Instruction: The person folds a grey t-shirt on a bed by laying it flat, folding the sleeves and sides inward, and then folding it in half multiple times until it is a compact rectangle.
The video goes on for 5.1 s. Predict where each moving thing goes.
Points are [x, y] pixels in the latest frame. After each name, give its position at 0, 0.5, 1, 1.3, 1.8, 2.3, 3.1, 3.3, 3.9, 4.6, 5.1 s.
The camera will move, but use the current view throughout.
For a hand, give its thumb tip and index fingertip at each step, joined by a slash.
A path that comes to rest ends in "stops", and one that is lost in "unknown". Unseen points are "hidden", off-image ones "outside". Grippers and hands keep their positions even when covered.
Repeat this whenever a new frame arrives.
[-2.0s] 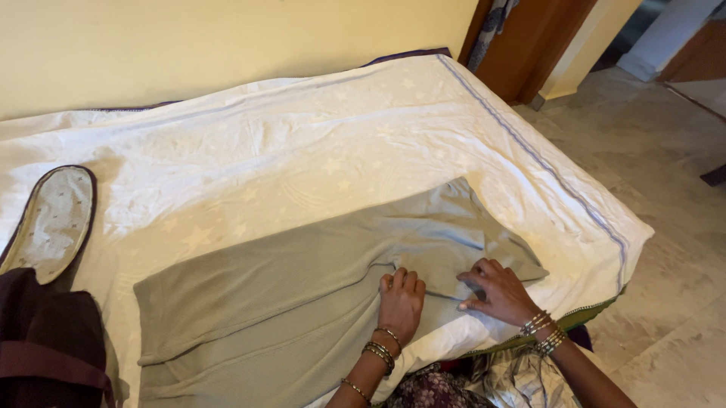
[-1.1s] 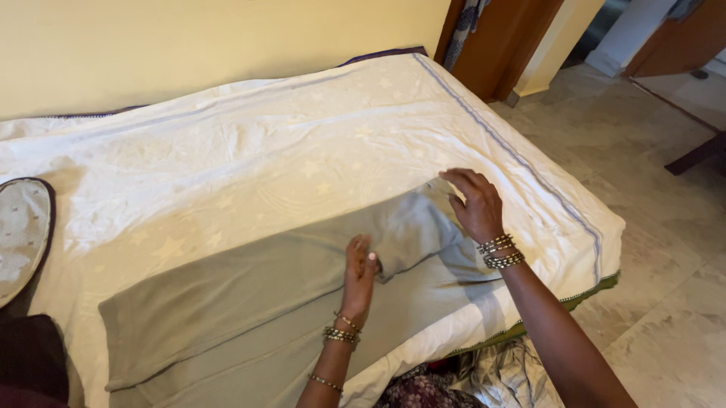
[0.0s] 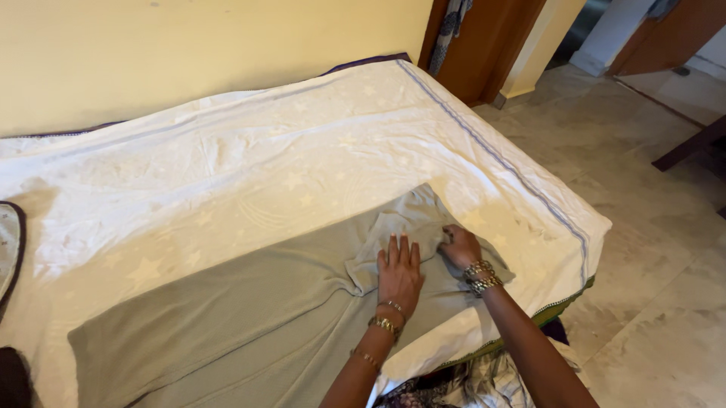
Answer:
left hand: [417, 274]/[409, 243] [377, 211]/[375, 221] [413, 237]/[411, 227] [434, 278]/[438, 260] [403, 304]/[403, 295] [373, 267]/[370, 261] [443, 330]/[439, 299] [440, 323]/[440, 297] [414, 250]/[409, 243] [369, 302]/[378, 281] [380, 294]/[385, 285]
right hand: [436, 245]/[444, 230] [411, 220]/[417, 205] [443, 292]/[435, 300] [453, 323]/[447, 326] [495, 265]/[496, 263] [447, 240]/[444, 235] [419, 238]/[416, 223] [435, 239]/[434, 222] [440, 238]/[444, 236] [424, 249]/[439, 254] [461, 272]/[472, 274]

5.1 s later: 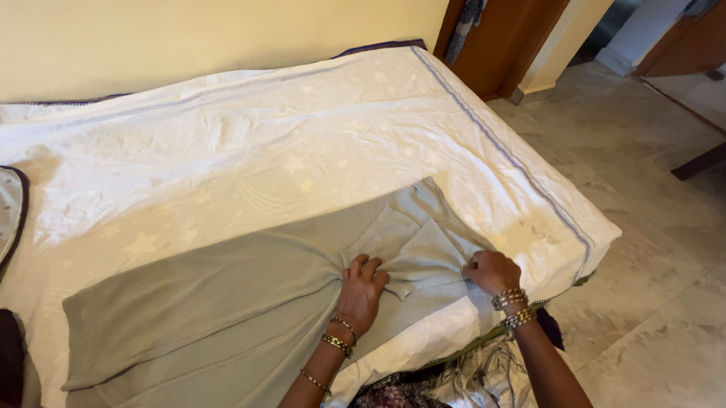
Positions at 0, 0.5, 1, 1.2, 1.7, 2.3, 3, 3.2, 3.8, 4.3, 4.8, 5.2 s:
grey t-shirt: [284, 304] [289, 304] [295, 304] [299, 294] [305, 293] [307, 292] [312, 290] [304, 292] [304, 299] [305, 293] stops
left hand: [380, 286]/[385, 278] [367, 287]/[370, 283] [351, 311]/[360, 285] [336, 316]/[336, 282] [264, 355]/[257, 345] [188, 382]/[181, 366] [108, 356]/[101, 349] [179, 335]/[179, 318] [117, 350]/[122, 339] [125, 359]/[122, 335] [203, 289]/[181, 268] [122, 301]/[89, 283]
right hand: [464, 269]/[475, 272] [404, 270]/[408, 239] [403, 272]/[405, 238] [405, 270]/[407, 237] [408, 265]/[410, 232] [405, 264]/[407, 231] [400, 263]/[403, 230] [372, 260]/[370, 237] [276, 311]/[270, 307] [252, 333]/[244, 302] [244, 362]/[228, 317] [237, 361]/[226, 316]

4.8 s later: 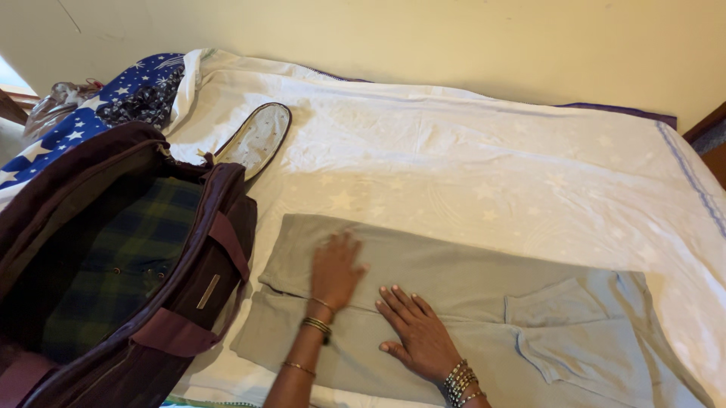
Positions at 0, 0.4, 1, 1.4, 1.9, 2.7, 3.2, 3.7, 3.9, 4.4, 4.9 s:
grey t-shirt: [454, 318] [455, 319] [446, 322] [438, 320] [440, 322] [450, 321] [452, 324] [453, 319] [450, 321] [452, 316] [442, 319]
left hand: [365, 264]/[356, 238] [308, 240]/[296, 216] [329, 253]/[320, 229] [323, 248]/[315, 226] [320, 248]/[311, 226] [402, 293]/[402, 262] [320, 245]/[312, 223] [304, 214]/[295, 211] [296, 211]/[288, 212] [294, 199]/[286, 204] [302, 204]/[288, 196]
right hand: [378, 349]/[380, 301] [375, 345]/[379, 299] [376, 347]/[376, 305] [377, 338]/[377, 307] [381, 329]/[378, 307] [410, 305]/[426, 282] stops

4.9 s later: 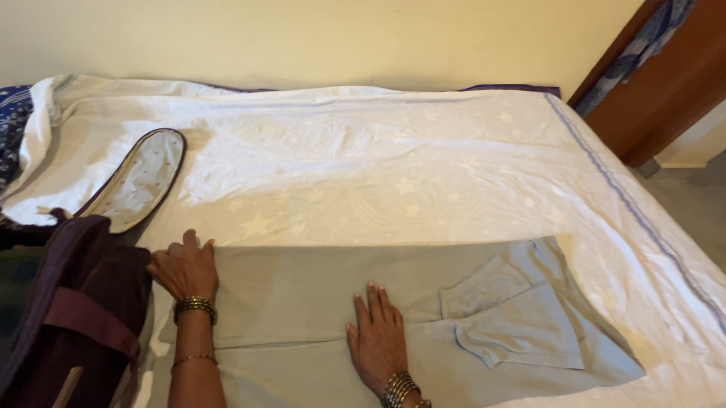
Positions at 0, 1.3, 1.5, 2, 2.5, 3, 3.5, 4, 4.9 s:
grey t-shirt: [388, 329] [390, 330] [393, 332] [392, 328] [392, 328] [396, 329] [393, 327] [398, 326] [429, 344]
left hand: [215, 244]/[196, 238] [230, 243]/[201, 231] [279, 243]/[261, 228] [317, 246]/[311, 248] [310, 241]/[304, 247] [314, 243]/[307, 245] [345, 280]/[348, 268] [221, 275]/[215, 256] outside
right hand: [349, 327]/[360, 296] [350, 329]/[361, 298] [351, 329]/[361, 298] [351, 327]/[362, 296] [352, 325]/[362, 296] [352, 327]/[364, 296] [350, 326]/[359, 294] [354, 326]/[363, 295] outside/[346, 384]

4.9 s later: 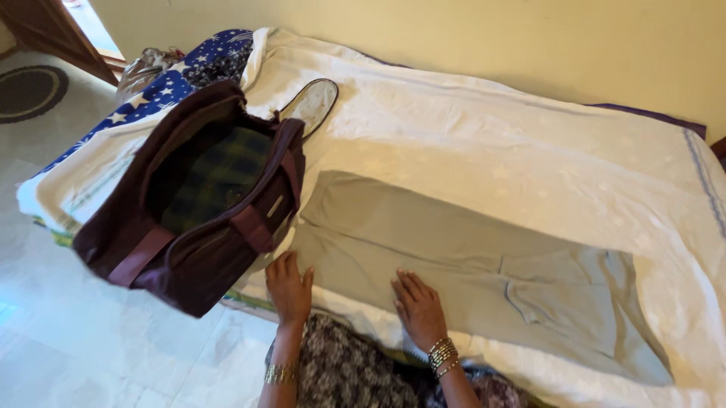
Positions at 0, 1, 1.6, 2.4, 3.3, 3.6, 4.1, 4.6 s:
grey t-shirt: [465, 274] [452, 274] [450, 272] [448, 269] [435, 278] [432, 278] [433, 274] [433, 271]
left hand: [312, 269]/[294, 250] [379, 293]/[379, 266] [351, 268]/[348, 244] [335, 237]/[329, 219] [379, 282]/[378, 256] [345, 270]/[336, 245] [332, 268]/[319, 243] [329, 267]/[318, 243]
right hand: [397, 302]/[395, 280] [402, 305]/[408, 282] [452, 320]/[468, 295] [449, 318]/[466, 294] [466, 334]/[483, 310] [490, 340]/[506, 319] [554, 350]/[568, 347] [596, 367]/[618, 360]

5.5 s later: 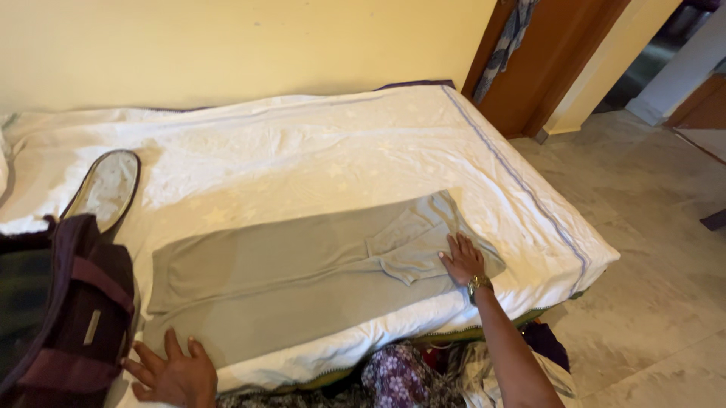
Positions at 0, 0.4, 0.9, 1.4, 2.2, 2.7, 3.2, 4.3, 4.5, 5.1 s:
grey t-shirt: [327, 272] [324, 268] [322, 273] [328, 266] [374, 257] [375, 259] [381, 259] [381, 262] [381, 262] [373, 270]
left hand: [192, 343]/[168, 333] [170, 355]/[123, 374] [170, 356]/[115, 369] [166, 349]/[114, 359] [347, 311]/[345, 283] [336, 303]/[327, 280] [355, 309]/[348, 294] [374, 311]/[374, 296] [380, 317]/[378, 303] [350, 321]/[336, 289]
right hand: [438, 253]/[448, 232] [353, 257]/[358, 233] [202, 285]/[201, 272] [154, 254]/[142, 251] [344, 215]/[337, 209] [323, 231]/[320, 210] [348, 226]/[351, 210] [372, 271]/[368, 265] [366, 281]/[369, 265] [319, 257]/[334, 235]

